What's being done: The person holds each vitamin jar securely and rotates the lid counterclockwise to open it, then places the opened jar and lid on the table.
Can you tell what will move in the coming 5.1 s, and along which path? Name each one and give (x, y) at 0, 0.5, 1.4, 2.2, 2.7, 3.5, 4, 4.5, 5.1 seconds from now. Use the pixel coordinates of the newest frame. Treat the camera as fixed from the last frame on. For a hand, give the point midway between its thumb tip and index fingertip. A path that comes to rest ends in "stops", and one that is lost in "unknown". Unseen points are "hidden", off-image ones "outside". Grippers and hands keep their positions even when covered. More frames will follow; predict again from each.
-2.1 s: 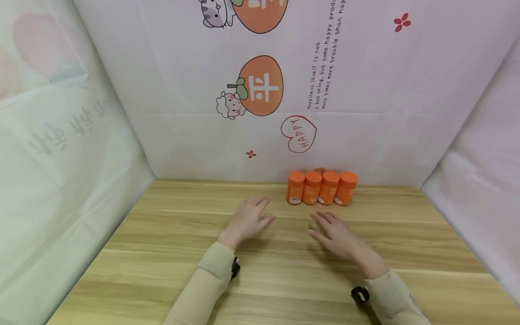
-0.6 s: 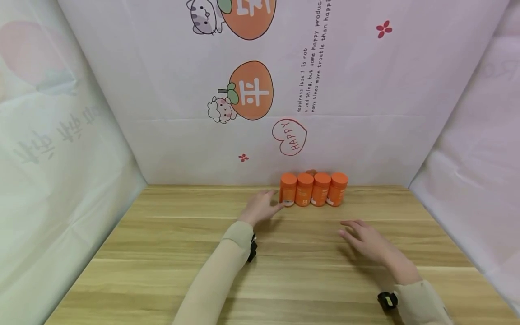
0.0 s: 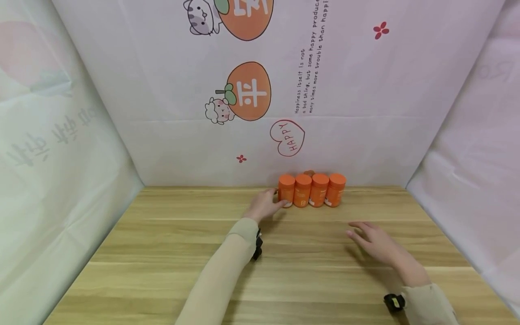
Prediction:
orange vitamin jar: (286, 193) (286, 193) (285, 194) (276, 197) (269, 198) (269, 205) (271, 212) (270, 216) (271, 221)
orange jar lid: (286, 180) (286, 180) (286, 181) (279, 183) (273, 185) (275, 193) (278, 201) (280, 207) (281, 213)
left hand: (288, 195) (290, 196) (291, 194) (282, 199) (275, 201) (275, 208) (276, 216) (274, 221) (275, 226)
right hand: (354, 227) (360, 228) (362, 227) (356, 227) (343, 222) (326, 218) (314, 216) (303, 212) (295, 210)

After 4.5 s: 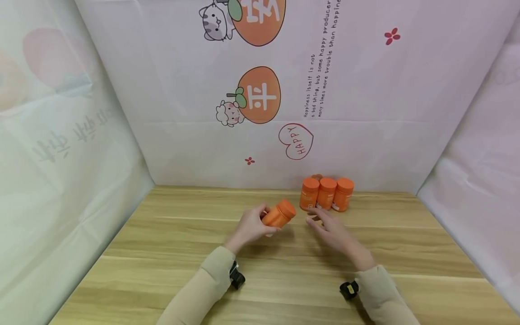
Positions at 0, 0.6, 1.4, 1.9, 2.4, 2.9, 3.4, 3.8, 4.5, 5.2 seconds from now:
orange vitamin jar: (277, 218) (278, 223) (279, 229) (280, 231) (281, 234) stops
orange jar lid: (287, 209) (288, 214) (290, 221) (292, 224) (294, 227) (294, 228) (295, 228) (295, 230) (295, 232) (297, 234)
left hand: (281, 223) (282, 228) (284, 234) (285, 238) (289, 239) stops
right hand: (310, 214) (302, 212) (292, 214) (291, 219) (293, 222) (294, 223) (294, 224) (295, 225) (295, 220) (297, 221)

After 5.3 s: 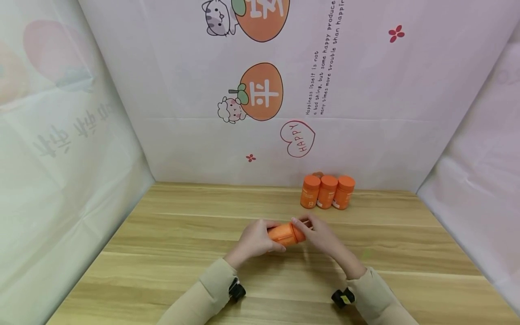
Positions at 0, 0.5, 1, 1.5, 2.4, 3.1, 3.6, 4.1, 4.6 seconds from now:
right hand: (300, 221) (298, 224) (298, 225) (299, 227) (300, 233) (300, 233) (300, 221) (301, 226) (300, 227)

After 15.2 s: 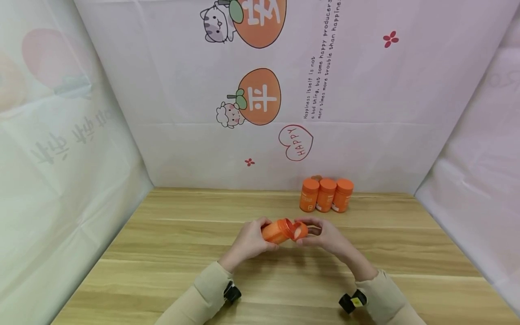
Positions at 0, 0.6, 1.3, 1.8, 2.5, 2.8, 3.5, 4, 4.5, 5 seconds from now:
orange vitamin jar: (276, 232) (273, 230) (267, 226) (263, 224) (254, 220) (252, 219) (245, 217) (241, 215) (236, 212) (233, 210)
orange jar lid: (300, 231) (299, 232) (301, 230) (305, 230) (312, 229) (316, 228) (327, 225) (335, 222) (343, 220) (349, 217)
left hand: (282, 238) (279, 235) (274, 231) (271, 229) (262, 225) (260, 224) (253, 220) (248, 217) (244, 214) (241, 212)
right hand: (302, 230) (303, 230) (304, 228) (309, 229) (316, 227) (319, 226) (331, 224) (338, 221) (346, 218) (352, 216)

